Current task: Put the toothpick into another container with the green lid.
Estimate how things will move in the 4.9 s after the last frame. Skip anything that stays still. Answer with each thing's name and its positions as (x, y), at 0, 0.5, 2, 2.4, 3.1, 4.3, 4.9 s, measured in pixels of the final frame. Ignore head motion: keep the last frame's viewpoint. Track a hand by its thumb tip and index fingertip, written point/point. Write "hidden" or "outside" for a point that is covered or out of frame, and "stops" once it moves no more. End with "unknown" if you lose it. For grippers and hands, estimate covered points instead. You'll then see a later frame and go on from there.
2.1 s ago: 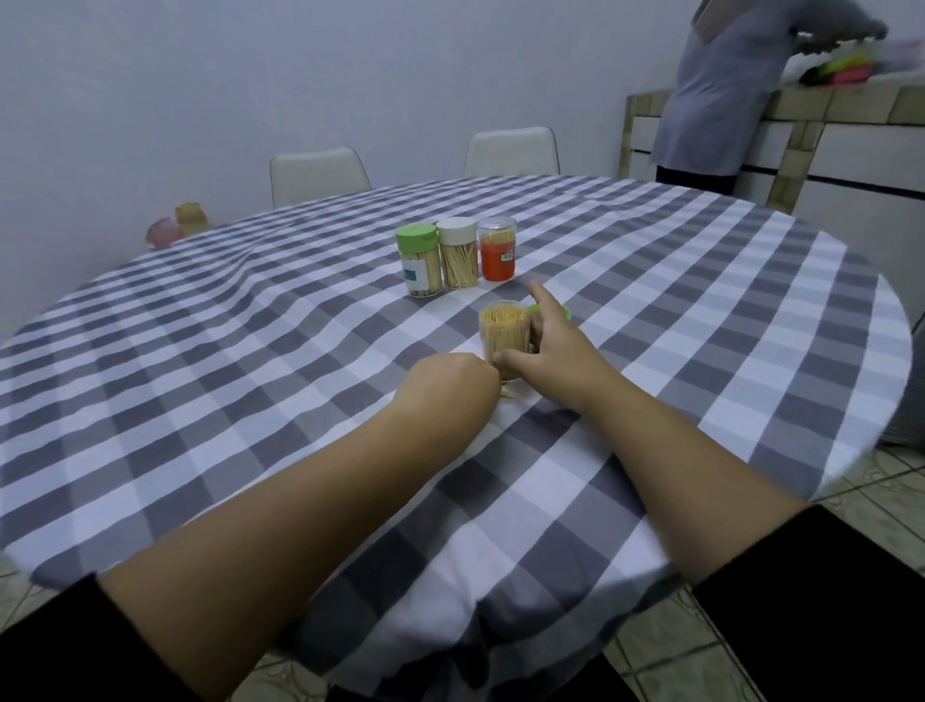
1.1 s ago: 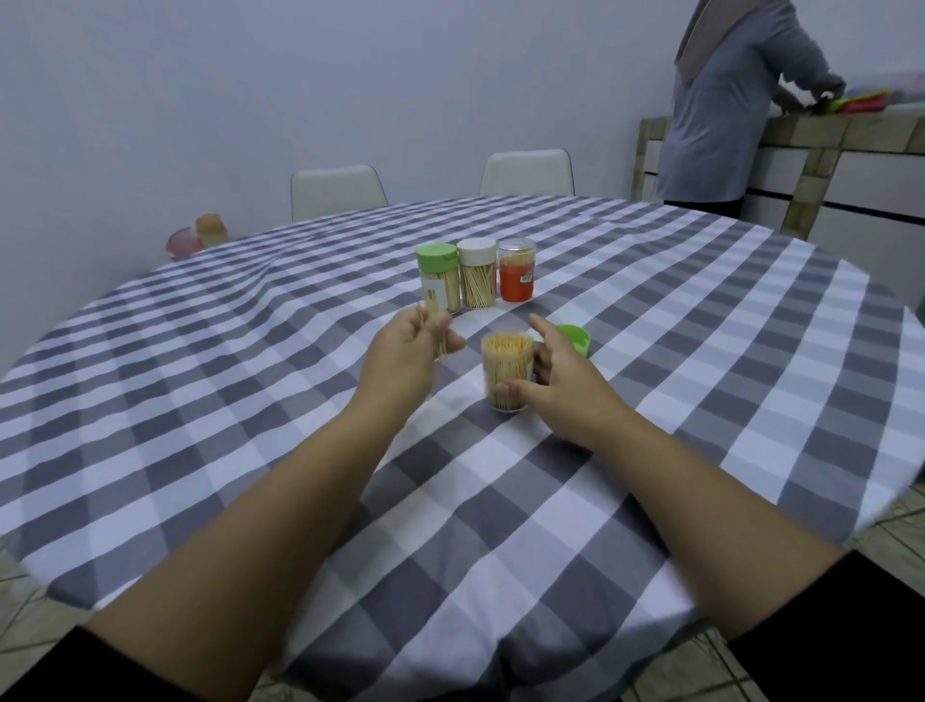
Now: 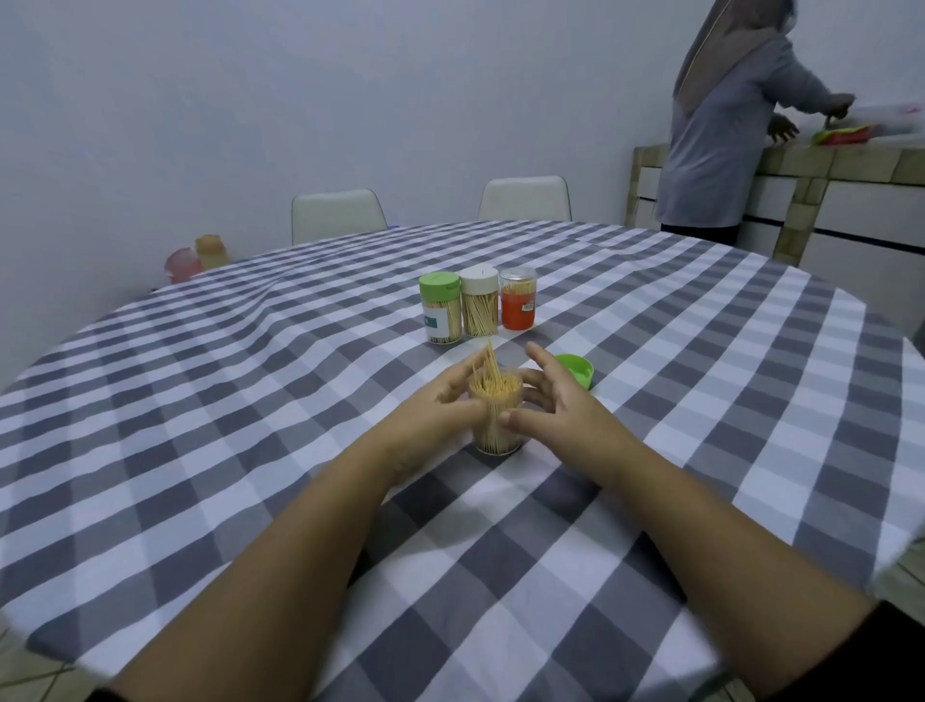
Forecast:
clear toothpick jar: (497, 414) (494, 419) (536, 392) (518, 395) (485, 412) (478, 412) (476, 420)
green screw lid: (572, 372) (572, 372) (572, 372) (572, 372) (572, 372) (479, 367) (468, 371)
single toothpick: hidden (467, 418) (501, 427) hidden hidden hidden hidden
left hand: (506, 418)/(499, 355) (455, 411)/(461, 358) (488, 414)/(507, 381) (460, 405)/(459, 354) (476, 351)/(482, 346) (506, 419)/(476, 378) (492, 428)/(484, 399)
right hand: (494, 415)/(519, 336) (470, 372)/(456, 344) (519, 383)/(536, 318) (501, 391)/(521, 327) (480, 418)/(485, 348) (467, 383)/(470, 341) (423, 401)/(453, 313)

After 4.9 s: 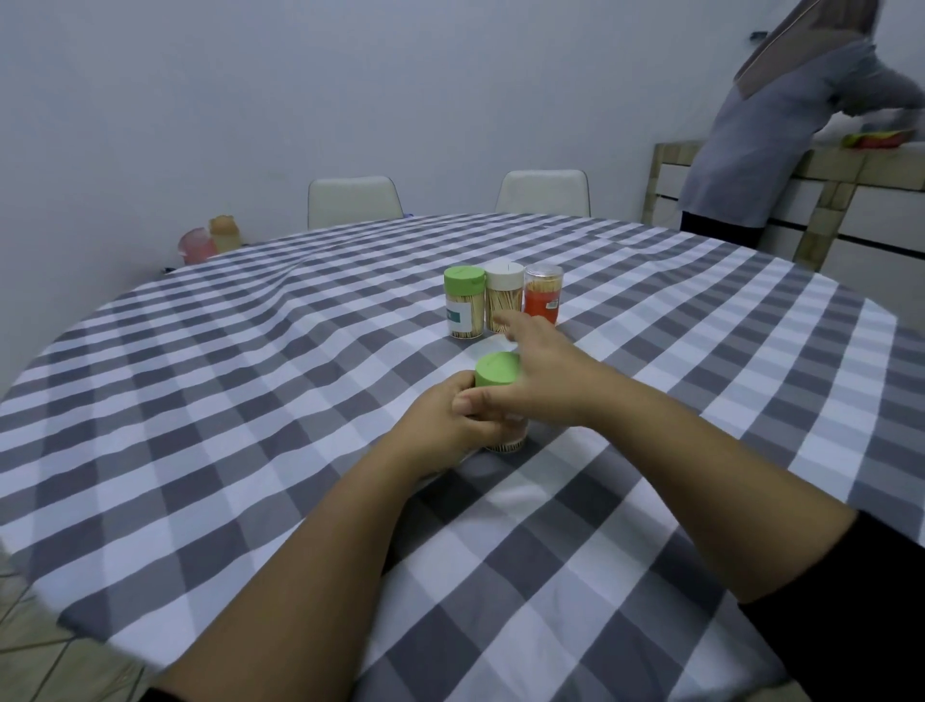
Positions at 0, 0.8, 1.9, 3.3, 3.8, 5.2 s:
clear toothpick jar: (502, 418) (500, 414) (501, 419) (500, 418) (501, 418) (427, 312)
green screw lid: (500, 371) (500, 371) (502, 374) (501, 367) (501, 371) (426, 275)
left hand: (518, 428)/(510, 398) (515, 419)/(510, 397) (519, 428)/(498, 375) (518, 423)/(491, 388) (520, 427)/(492, 389) (448, 311)/(413, 283)
right hand: (452, 399)/(482, 309) (481, 383)/(505, 292) (481, 398)/(509, 342) (463, 380)/(524, 294) (476, 403)/(534, 298) (488, 321)/(569, 264)

